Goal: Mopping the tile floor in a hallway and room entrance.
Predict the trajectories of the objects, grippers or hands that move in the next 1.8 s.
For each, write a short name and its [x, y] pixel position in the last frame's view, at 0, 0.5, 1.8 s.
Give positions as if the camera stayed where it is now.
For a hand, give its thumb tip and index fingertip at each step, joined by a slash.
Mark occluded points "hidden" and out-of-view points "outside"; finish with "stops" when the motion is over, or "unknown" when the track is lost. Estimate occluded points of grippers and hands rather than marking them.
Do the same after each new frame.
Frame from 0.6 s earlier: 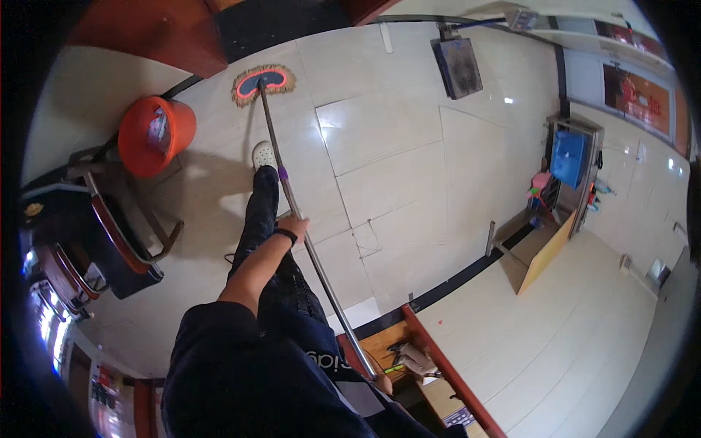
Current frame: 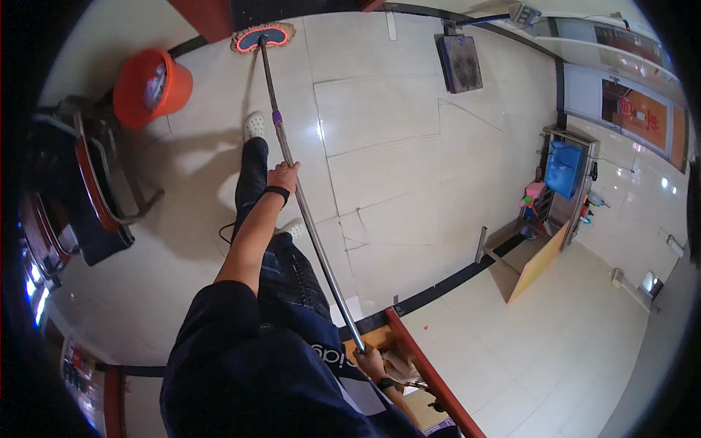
flat mop with metal handle: [277, 117] [300, 205] [293, 246]
left hand: [291, 181]/[296, 168] [310, 259]/[309, 249] [284, 319]/[287, 312]
right hand: [356, 352]/[359, 351] [351, 402]/[355, 405] [299, 422]/[299, 421]

